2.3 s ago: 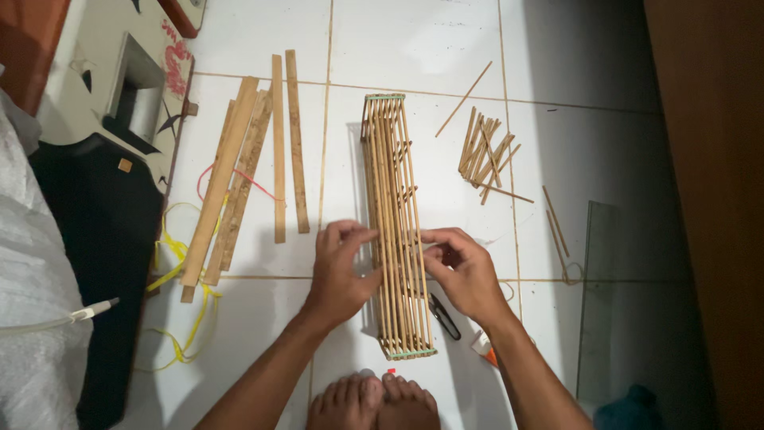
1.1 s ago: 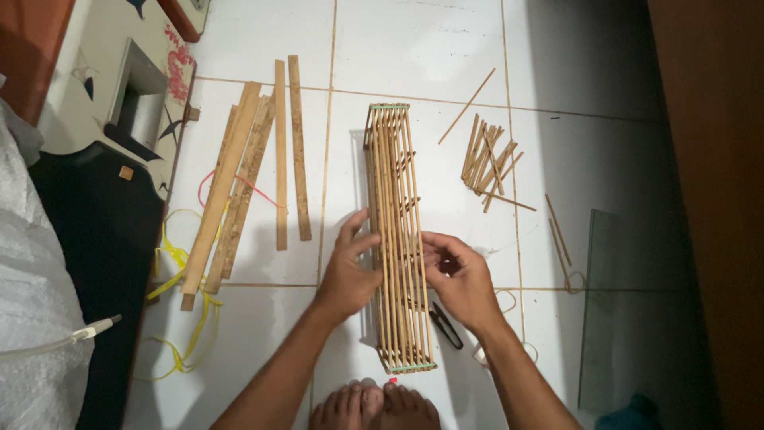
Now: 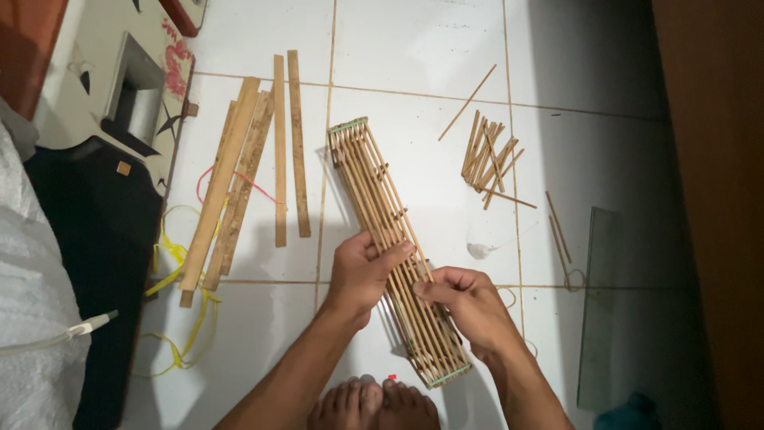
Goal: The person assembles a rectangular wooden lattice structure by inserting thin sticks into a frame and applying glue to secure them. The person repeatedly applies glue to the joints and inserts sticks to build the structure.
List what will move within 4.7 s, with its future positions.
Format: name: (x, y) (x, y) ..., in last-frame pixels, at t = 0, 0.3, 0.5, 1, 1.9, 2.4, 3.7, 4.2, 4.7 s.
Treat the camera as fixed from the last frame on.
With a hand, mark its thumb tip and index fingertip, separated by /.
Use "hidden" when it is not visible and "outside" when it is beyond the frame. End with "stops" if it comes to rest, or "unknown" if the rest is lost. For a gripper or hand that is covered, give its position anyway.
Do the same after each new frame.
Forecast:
bamboo stick lattice frame: (394, 248) (391, 246) (390, 246) (385, 248) (379, 259) (375, 261) (396, 267) stops
left hand: (406, 246)/(405, 240) (407, 243)/(408, 234) (408, 242)/(406, 230) (402, 244)/(401, 237) (395, 252)/(392, 247) (388, 266)/(389, 263) (409, 295)/(425, 262) (413, 273)/(410, 272) (416, 259)/(402, 265)
right hand: (419, 285)/(415, 291) (398, 303)/(438, 276) (417, 291)/(434, 282) (419, 291)/(431, 287) (412, 305)/(426, 289) (420, 308)/(430, 288) (441, 310)/(450, 288) (447, 309)/(457, 288) (451, 305)/(461, 286)

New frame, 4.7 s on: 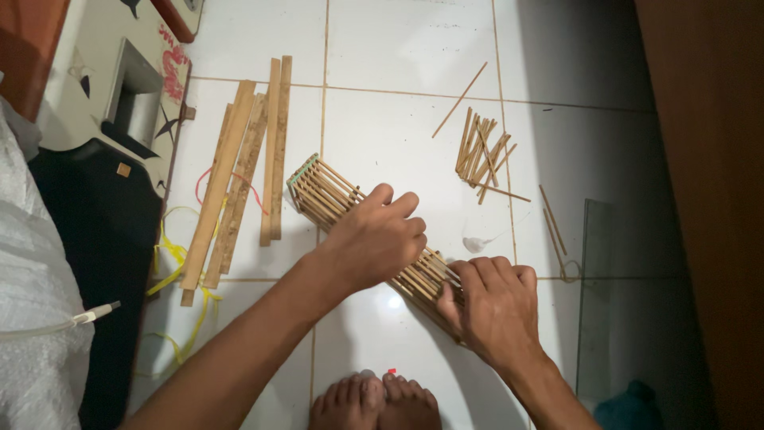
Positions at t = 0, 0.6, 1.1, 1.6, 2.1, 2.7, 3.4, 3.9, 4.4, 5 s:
small white glue bottle: (476, 236) (476, 236) (478, 241) (527, 248) (577, 284) (551, 284) (555, 290) stops
right hand: (446, 287)/(455, 268) (457, 287)/(462, 272) (472, 265)/(484, 243) (523, 262)/(525, 238) (584, 292)/(586, 272) (557, 292)/(556, 270) (559, 299)/(561, 280) stops

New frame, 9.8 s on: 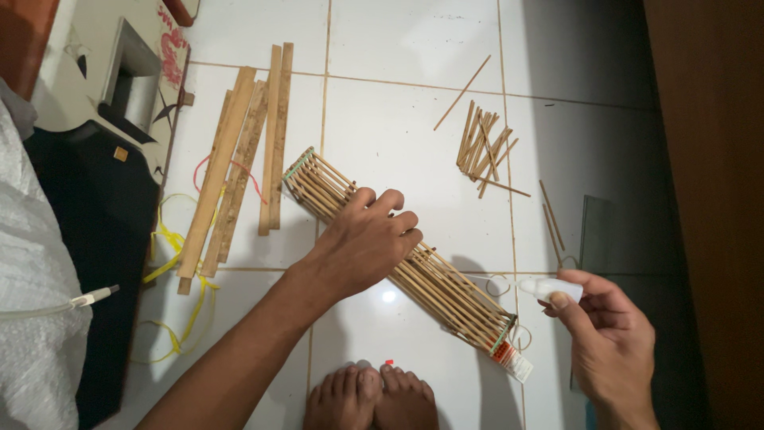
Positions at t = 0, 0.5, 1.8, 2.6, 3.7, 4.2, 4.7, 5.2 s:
small white glue bottle: (554, 290) (552, 291) (553, 292) (552, 292) (552, 294) (556, 296) (616, 335) (604, 335)
right hand: (558, 297)/(561, 277) (557, 300)/(559, 280) (556, 300)/(560, 280) (558, 301)/(558, 281) (556, 304)/(560, 282) (560, 305)/(564, 285) (623, 343)/(632, 324) (612, 342)/(614, 323)

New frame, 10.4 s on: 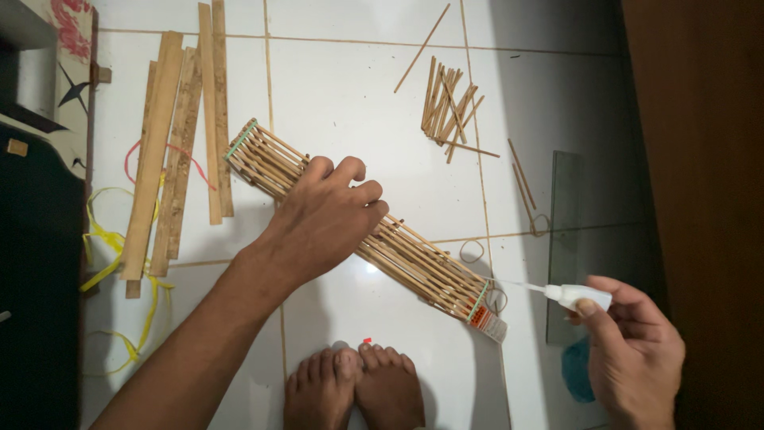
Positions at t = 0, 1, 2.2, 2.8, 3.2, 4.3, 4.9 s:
small white glue bottle: (579, 297) (583, 301) (587, 299) (580, 295) (584, 295) (526, 220) (496, 193)
right hand: (587, 302)/(591, 284) (589, 306)/(593, 289) (595, 303)/(598, 286) (588, 300)/(593, 283) (591, 299)/(596, 282) (523, 233)/(521, 218) (488, 200)/(503, 196)

